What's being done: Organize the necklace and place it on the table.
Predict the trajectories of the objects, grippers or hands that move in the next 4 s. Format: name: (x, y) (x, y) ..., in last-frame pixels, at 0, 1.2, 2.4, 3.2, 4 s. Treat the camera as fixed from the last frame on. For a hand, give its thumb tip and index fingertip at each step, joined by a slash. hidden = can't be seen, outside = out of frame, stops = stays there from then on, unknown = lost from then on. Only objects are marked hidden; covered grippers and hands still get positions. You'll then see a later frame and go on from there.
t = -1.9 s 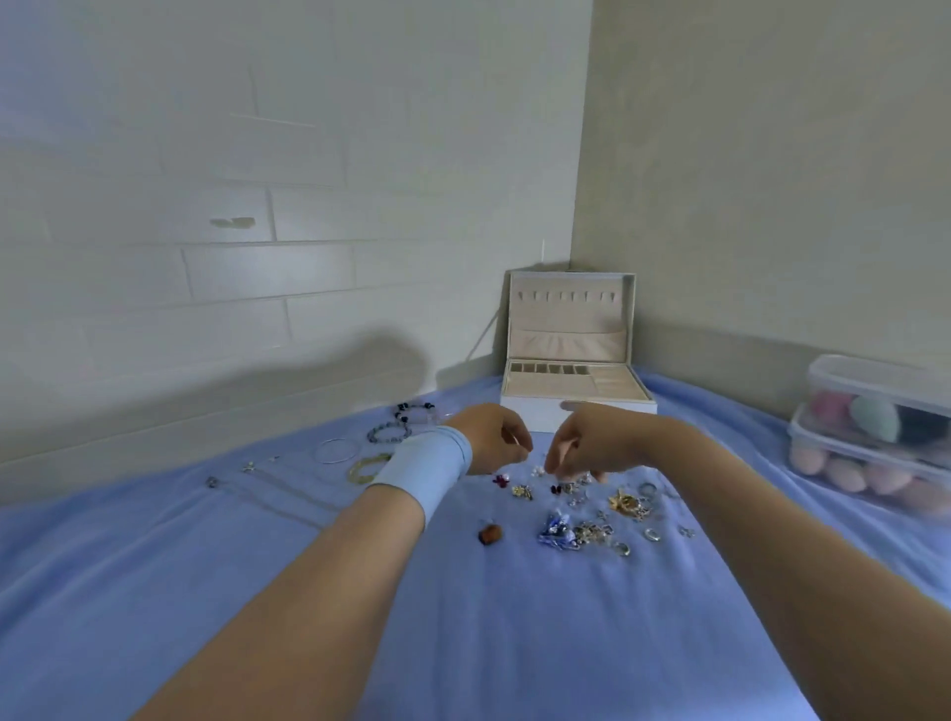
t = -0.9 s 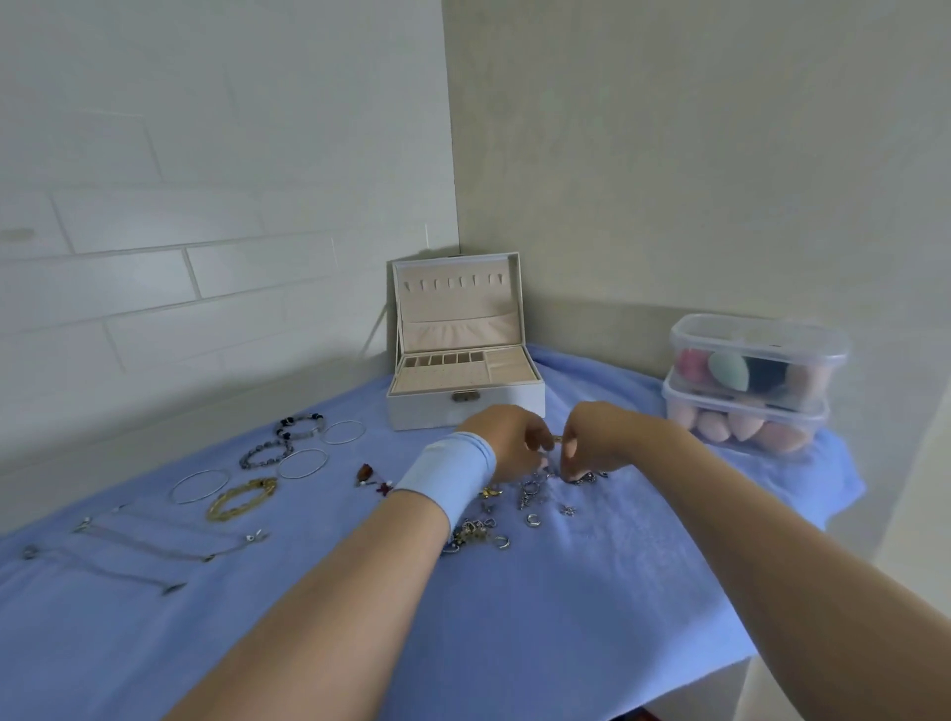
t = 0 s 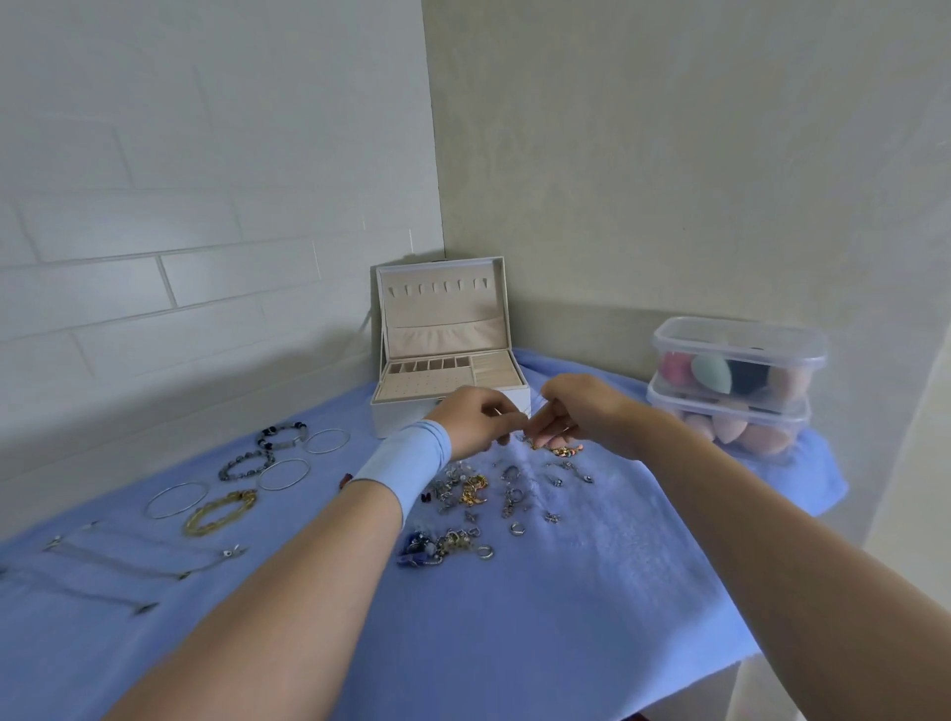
silver necklace with oval pendant: (520, 430) (262, 384) (104, 612) (45, 636) (45, 636)
thin silver chain: hidden hidden hidden (568, 472) (557, 452)
left hand: (527, 416)/(519, 428) (177, 337)/(181, 343) outside (451, 414)/(453, 421) (530, 445)/(529, 449)
right hand: (553, 398)/(534, 426) (286, 436)/(288, 464) (92, 630)/(104, 628) (489, 432)/(483, 446) (540, 439)/(547, 452)

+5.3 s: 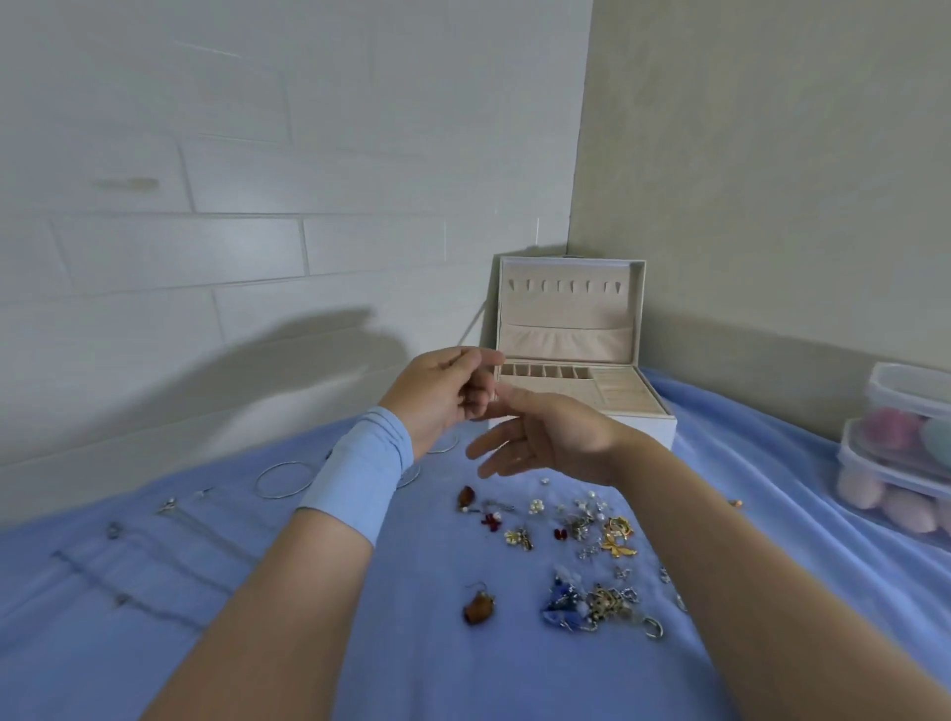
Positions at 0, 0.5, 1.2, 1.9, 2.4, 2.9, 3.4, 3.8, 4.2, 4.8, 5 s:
thin silver chain: (487, 401) (476, 509) (477, 419) (516, 467) stops
gold necklace with pendant: (734, 502) (734, 502) (734, 502) (734, 502) (734, 502) (734, 502) (734, 502) (734, 502) (716, 500) (737, 491) (759, 486)
amber drop earring: (465, 497) (465, 497) (465, 497) (465, 497) (476, 506) (476, 535) stops
left hand: (477, 356)/(504, 365) (471, 491)/(484, 491) (457, 395)/(457, 416) (453, 451)/(469, 452) (496, 503)/(500, 498) (541, 529)/(546, 524) (553, 494)/(558, 482) (627, 471)/(640, 463) (678, 485)/(688, 486) (703, 450)/(703, 443) (678, 434)/(673, 447)
right hand: (489, 390)/(469, 427) (495, 510)/(496, 504) (505, 426)/(500, 431) (589, 458)/(576, 458) (542, 484)/(530, 475) (570, 468)/(567, 463) (572, 492)/(567, 492) (669, 453)/(656, 450) (699, 502)/(703, 504) (702, 413)/(696, 425) (698, 413)/(695, 425)

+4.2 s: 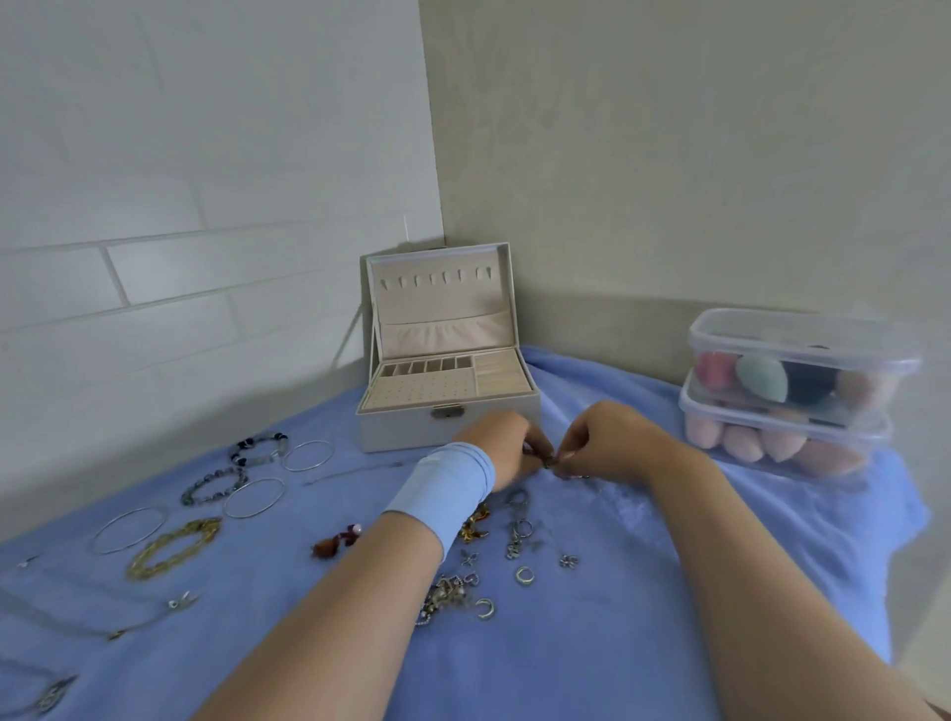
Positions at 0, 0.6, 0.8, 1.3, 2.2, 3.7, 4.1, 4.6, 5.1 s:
gold necklace with pendant: (562, 467) (562, 455) (575, 447) (503, 425) (218, 452) (293, 488) stops
fine silver necklace with small charm: hidden hidden (533, 452) (533, 452) (533, 452) (533, 452) (524, 439) (516, 428) (495, 400)
left hand: (540, 458)/(554, 457) (553, 420)/(554, 412) (527, 408)/(526, 422) (467, 344)/(477, 359) (272, 400)/(281, 410) (361, 444)/(371, 436) (504, 440)/(517, 439) (520, 426)/(519, 411) (489, 446)/(493, 432)
right hand: (561, 471)/(565, 471) (549, 384)/(543, 396) (545, 384)/(542, 396) (480, 414)/(475, 431) (372, 418)/(356, 430) (502, 414)/(495, 417) (536, 454)/(538, 458) (516, 399)/(515, 413) (514, 402)/(516, 416)

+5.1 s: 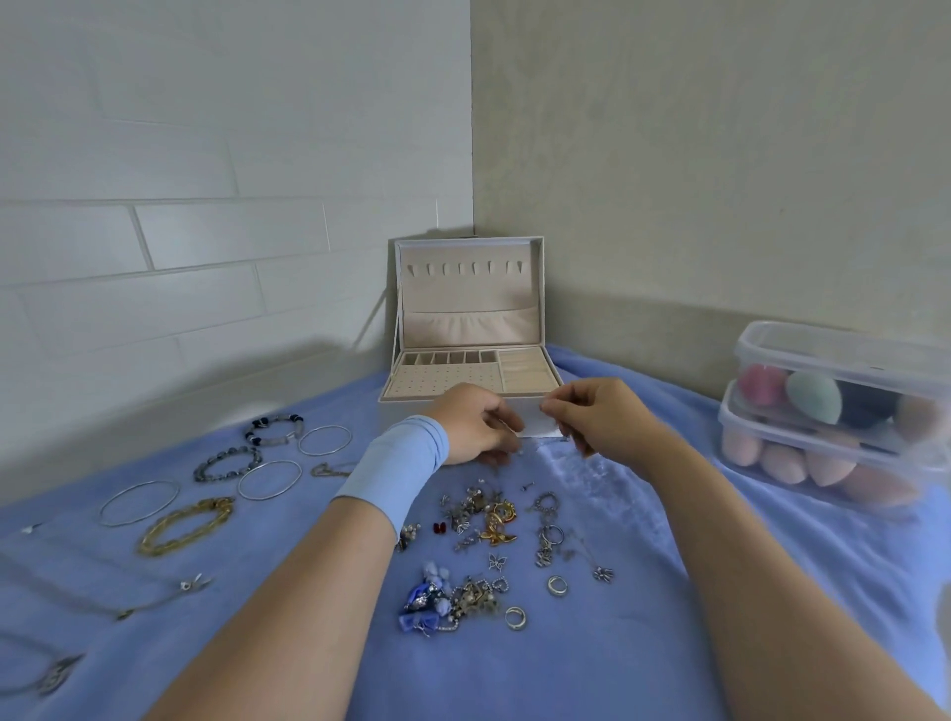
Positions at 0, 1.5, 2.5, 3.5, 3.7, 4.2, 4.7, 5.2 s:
gold necklace with pendant: (333, 470) (333, 470) (333, 470) (333, 470) (333, 470) (482, 458) (494, 466) (489, 466)
fine silver necklace with small charm: (526, 398) (517, 395) (384, 482) (316, 489) stops
left hand: (517, 445)/(521, 431) (480, 400)/(484, 423) (317, 448)/(318, 462) (325, 485)/(335, 467) (410, 447)/(423, 448) (483, 480)/(488, 483) (482, 478)/(479, 483) (479, 482)/(476, 488)
right hand: (545, 402)/(546, 417) (553, 368)/(575, 396) (455, 438)/(454, 448) (482, 453)/(489, 462) (501, 464)/(493, 467) (504, 461)/(502, 461) (537, 431)/(528, 434) (497, 470)/(509, 480)

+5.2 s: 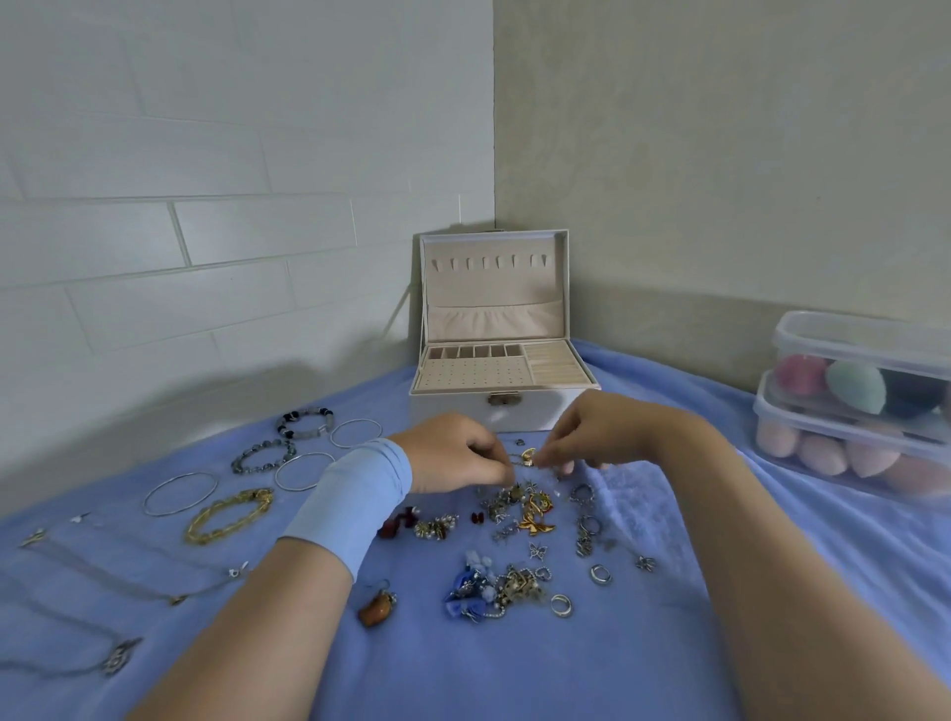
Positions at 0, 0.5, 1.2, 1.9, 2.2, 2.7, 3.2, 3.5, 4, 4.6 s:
gold necklace with pendant: (526, 456) (510, 450) (396, 464) stops
gold ring: hidden hidden hidden (541, 498) (531, 468) (534, 449) (592, 434) (608, 452) hidden hidden
left hand: (515, 473)/(512, 479) (484, 454)/(497, 455) (533, 477)/(533, 483) (543, 487)/(545, 489) (530, 462)/(531, 461) (534, 470)/(527, 446) (554, 417)/(569, 419) (582, 444)/(584, 447) (547, 450)/(551, 449) (558, 468)/(551, 453)
right hand: (532, 461)/(544, 471) (544, 435)/(542, 441) (569, 477)/(571, 482) (546, 440)/(552, 453) (535, 460)/(533, 462) (540, 442)/(528, 445) (610, 429)/(603, 438) (623, 439)/(612, 452) (556, 458)/(552, 464) (558, 458)/(559, 466)

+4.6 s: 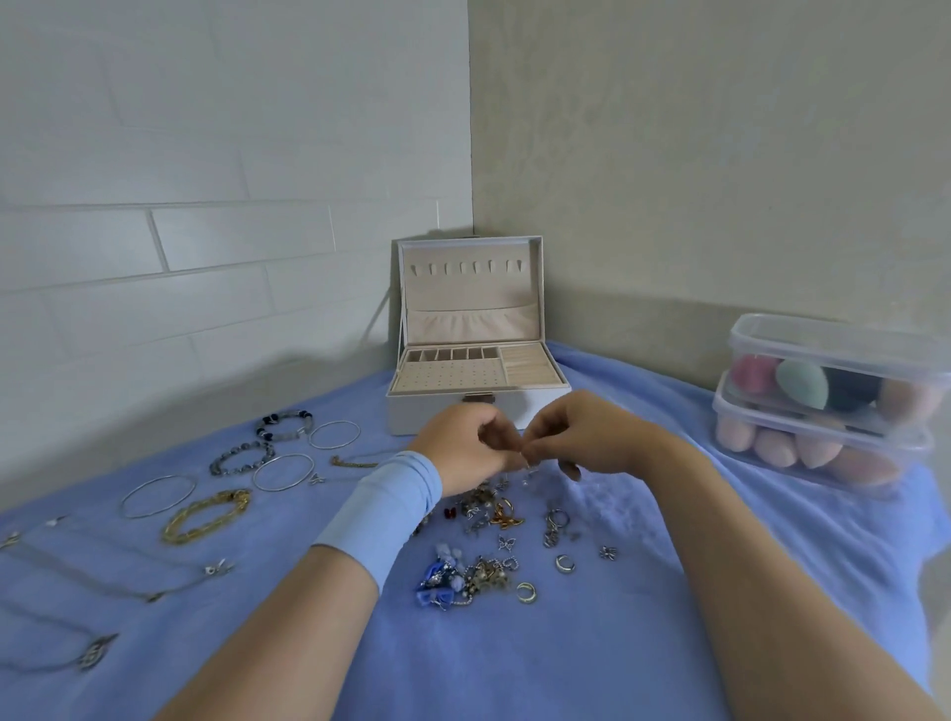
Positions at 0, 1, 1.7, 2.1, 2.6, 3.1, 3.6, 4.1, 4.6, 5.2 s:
gold ornate ring cluster: (505, 514) (516, 460) (587, 454) (584, 458) hidden hidden hidden hidden (590, 460) hidden
wide silver ring: hidden hidden hidden hidden (557, 519) (552, 517) (547, 507) (553, 479) stops
small silver ring: hidden hidden hidden hidden hidden hidden hidden (510, 517) (528, 422) (525, 431)
left hand: (527, 464)/(521, 449) (517, 453)/(522, 454) (562, 448)/(568, 458) (562, 455)/(562, 465) (546, 481)/(541, 475) (550, 492)/(541, 497) (542, 506)/(544, 498) (520, 509)/(523, 507) (527, 426)/(532, 439) (516, 444)/(523, 444)
right hand: (528, 455)/(529, 462) (516, 452)/(517, 456) (606, 450)/(602, 456) (597, 446)/(595, 461) (546, 475)/(561, 476) (541, 518)/(550, 508) (557, 518)/(550, 505) (560, 494)/(564, 498) (535, 430)/(536, 435) (536, 432)/(535, 439)

